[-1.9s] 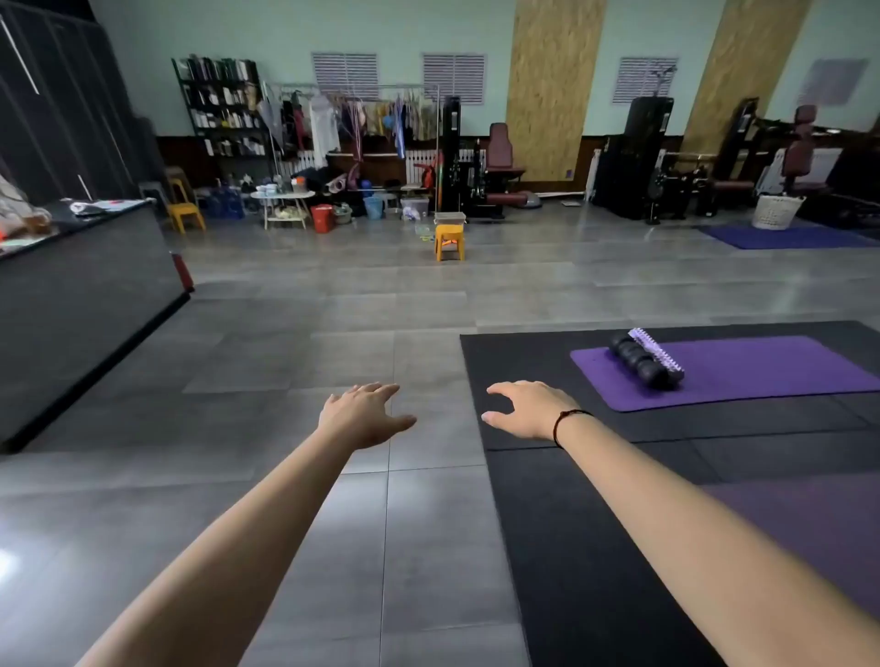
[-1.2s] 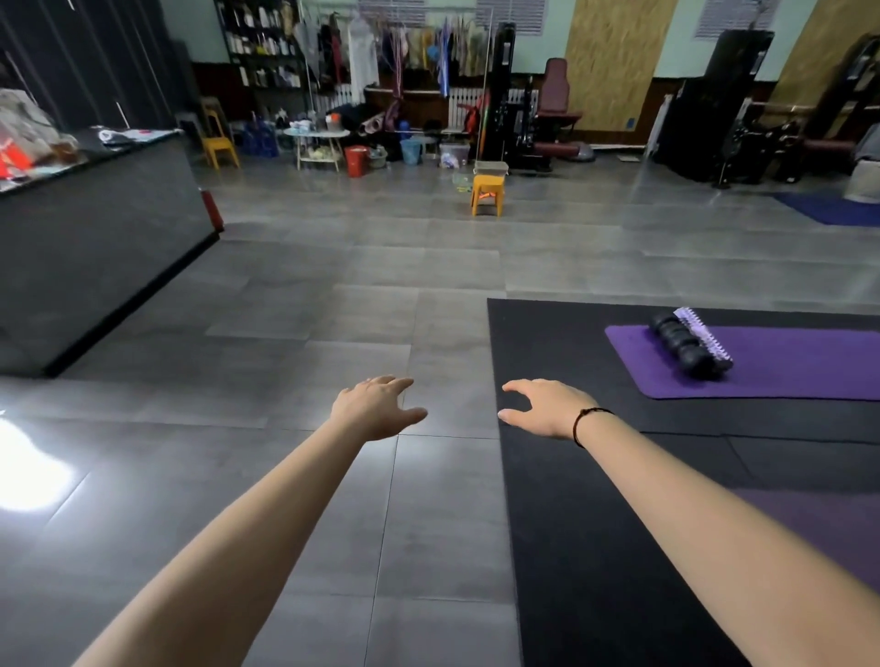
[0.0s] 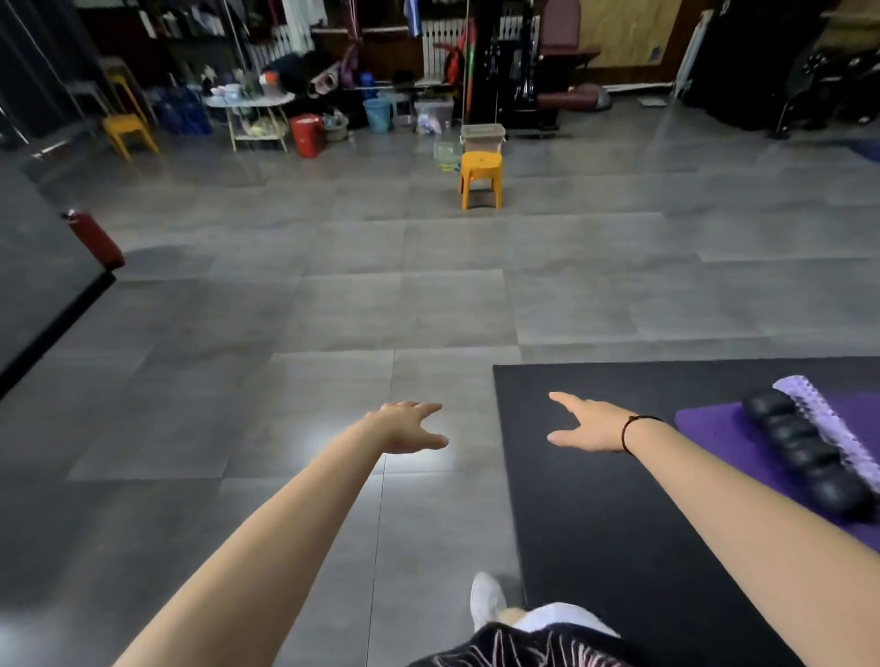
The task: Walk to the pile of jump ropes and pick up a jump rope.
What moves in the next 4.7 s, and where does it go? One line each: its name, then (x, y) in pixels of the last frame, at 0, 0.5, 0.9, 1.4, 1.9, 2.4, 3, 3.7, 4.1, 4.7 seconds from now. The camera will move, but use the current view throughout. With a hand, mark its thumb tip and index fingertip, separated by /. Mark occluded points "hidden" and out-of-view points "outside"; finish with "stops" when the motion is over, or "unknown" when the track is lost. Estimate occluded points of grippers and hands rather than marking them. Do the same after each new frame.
left hand: (446, 441)/(440, 401) (442, 250)/(436, 239) (442, 167)/(441, 167) (446, 118)/(444, 121) (426, 96)/(424, 100) (429, 82)/(431, 85) (433, 68)/(434, 73) (459, 61)/(461, 65) (466, 80)/(469, 80) (472, 100)/(472, 105)
right hand: (547, 436)/(550, 392) (495, 244)/(494, 231) (488, 164)/(488, 160) (487, 116)/(489, 116) (465, 98)/(466, 100) (462, 86)/(466, 90) (470, 80)/(474, 83) (480, 63)/(484, 66) (488, 65)/(492, 72) (489, 101)/(488, 105)

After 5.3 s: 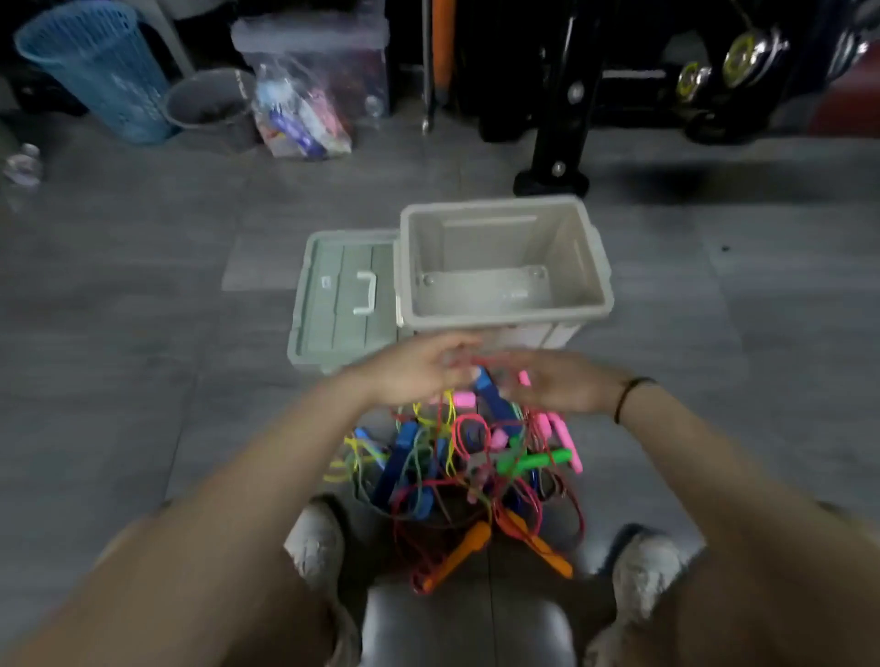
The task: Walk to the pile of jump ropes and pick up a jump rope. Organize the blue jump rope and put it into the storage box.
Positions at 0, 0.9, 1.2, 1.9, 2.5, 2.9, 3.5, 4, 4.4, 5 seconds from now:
blue-handled jump rope with red cord: (494, 399) (494, 399) (489, 397) (516, 380) (540, 249) (802, 132) (715, 198) (589, 277) (611, 239) (689, 219)
left hand: (474, 370)/(480, 338) (387, 479)/(385, 463) (407, 476)/(402, 460) (491, 468)/(490, 391) (548, 328)/(496, 220) (548, 360)/(560, 289) (572, 281)/(574, 323) (523, 95)/(595, 131) (503, 296)/(535, 242) (586, 356)/(602, 402)
right hand: (491, 394)/(478, 360) (494, 545)/(492, 511) (469, 499)/(470, 469) (465, 413)/(469, 405) (584, 287)/(534, 286) unknown

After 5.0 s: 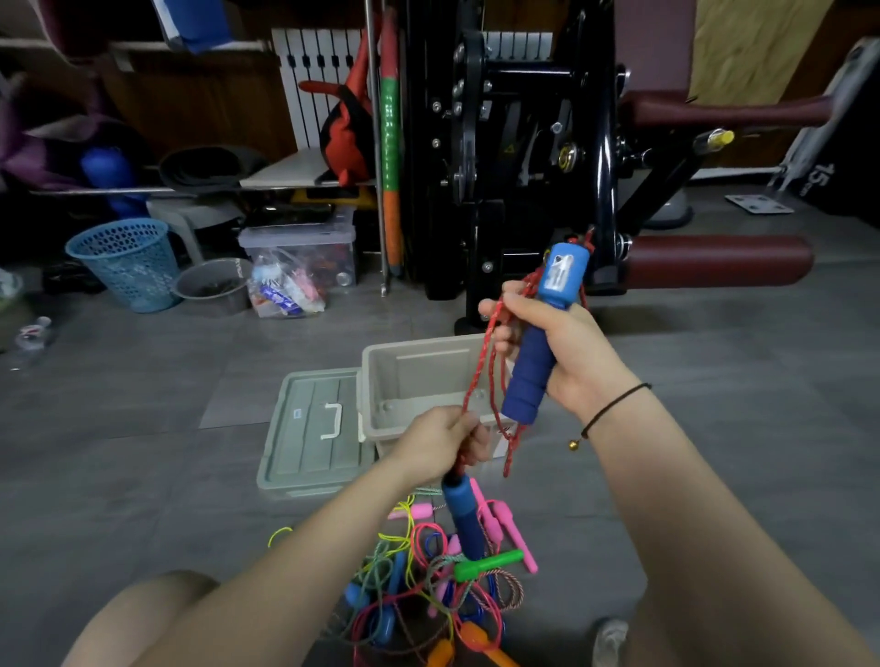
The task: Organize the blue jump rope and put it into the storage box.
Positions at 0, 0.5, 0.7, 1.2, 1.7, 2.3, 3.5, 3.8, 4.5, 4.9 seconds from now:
blue-handled jump rope with red cord: (539, 337) (464, 431) (446, 428) (484, 351) (476, 351) (496, 346) (469, 422) (480, 416) (333, 324) (407, 384)
left hand: (472, 414)/(483, 440) (380, 312)/(405, 324) (366, 301)/(399, 302) (473, 378)/(473, 362) (427, 342)/(462, 372) (485, 365)/(470, 356) (484, 451)/(490, 444) (502, 439)/(505, 426) (346, 292)/(367, 301) (429, 386)/(432, 383)
right hand: (503, 300)/(505, 296) (428, 422)/(420, 413) (409, 418)/(405, 404) (473, 312)/(459, 309) (468, 306)/(447, 308) (491, 302)/(475, 296) (504, 313)/(447, 326) (571, 294)/(521, 297) (506, 330)/(489, 333) (456, 346)/(440, 347)

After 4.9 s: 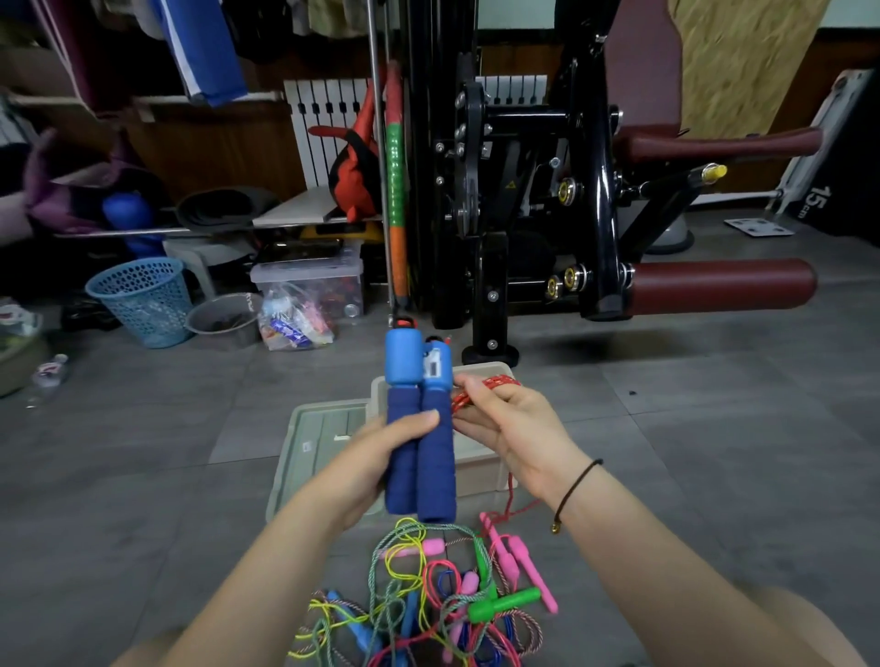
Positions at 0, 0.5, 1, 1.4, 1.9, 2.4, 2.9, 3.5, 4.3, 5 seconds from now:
blue-handled jump rope with red cord: (419, 419) (332, 398) (302, 400) (403, 409) (316, 407) (276, 438) (249, 435) (216, 423) (420, 439) (461, 439)
left hand: (441, 423)/(444, 417) (354, 378)/(343, 400) (324, 385)/(317, 402) (421, 398)/(428, 396) (337, 393)/(335, 406) (299, 425)/(292, 447) (272, 423)/(263, 452) (241, 409)/(235, 427) (444, 434)/(432, 447) (479, 456)/(484, 463)
right hand: (466, 381)/(451, 382) (532, 339)/(520, 338) (503, 354)/(490, 349) (432, 378)/(422, 372) (531, 351)/(521, 351) (594, 357)/(583, 352) (640, 346)/(626, 341) (653, 340)/(652, 333) (454, 371)/(438, 369) (462, 377)/(442, 374)

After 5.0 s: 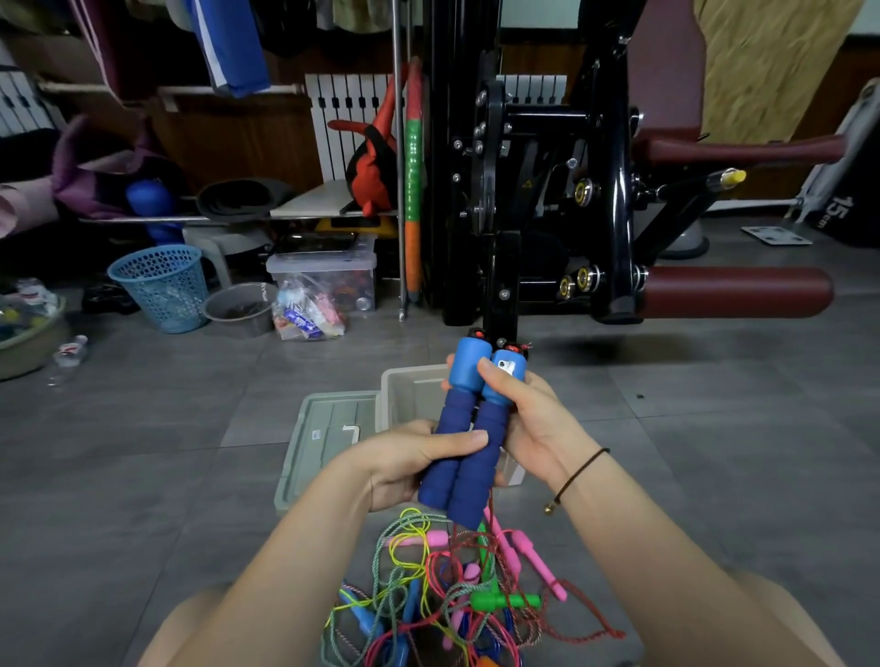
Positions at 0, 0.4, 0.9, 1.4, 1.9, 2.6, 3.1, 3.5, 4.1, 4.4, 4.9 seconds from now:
blue-handled jump rope with red cord: (473, 426) (483, 414) (461, 414) (439, 433) (447, 443) (496, 533) (428, 448) (445, 404) (436, 423) (454, 462) (492, 452)
left hand: (491, 443)/(495, 452) (493, 457)/(497, 452) (471, 468)/(486, 459) (443, 470)/(441, 465) (444, 484)/(436, 473) (447, 560)/(445, 525) (425, 479)/(400, 472) (457, 440)/(456, 435) (435, 457)/(423, 452) (433, 489)/(421, 472) (461, 496)/(455, 473)
right hand: (477, 366)/(457, 364) (502, 343)/(484, 350) (473, 390)/(459, 377) (449, 480)/(466, 499) (479, 436)/(490, 460) (478, 415)/(486, 442) (511, 401)/(505, 414) (499, 424)/(522, 358) (453, 451)/(468, 467) (460, 438)/(484, 456) (519, 419)/(523, 445)

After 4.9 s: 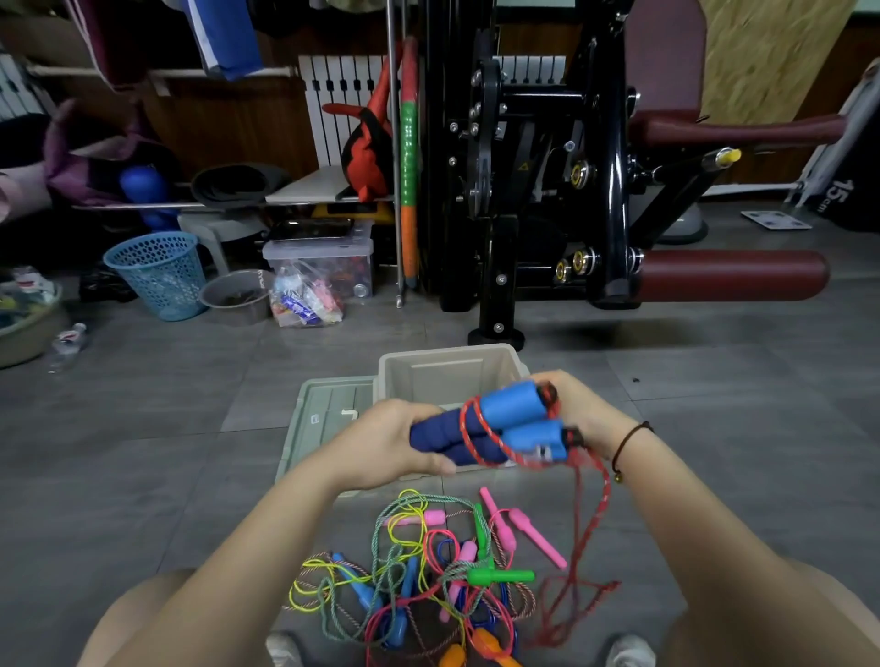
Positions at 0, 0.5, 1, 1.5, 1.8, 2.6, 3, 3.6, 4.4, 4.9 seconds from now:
blue-handled jump rope with red cord: (484, 426) (395, 353) (469, 427) (443, 369) (389, 346) (451, 414) (488, 423) (385, 334) (418, 326) (334, 327)
left hand: (454, 468)/(447, 446) (405, 381)/(396, 385) (448, 465)/(428, 454) (422, 425)/(412, 415) (388, 382)/(379, 382) (436, 438)/(414, 426) (454, 458)/(441, 433) (363, 383)/(351, 362) (396, 393)/(391, 367) (317, 359)/(300, 337)
right hand: (511, 396)/(514, 419) (489, 398)/(479, 426) (461, 354)/(494, 362) (453, 418)/(475, 405) (490, 450)/(481, 476) (428, 289)/(447, 280) (436, 297)/(467, 306) (463, 346)/(468, 369) (457, 348)/(473, 364) (433, 403)/(418, 419)

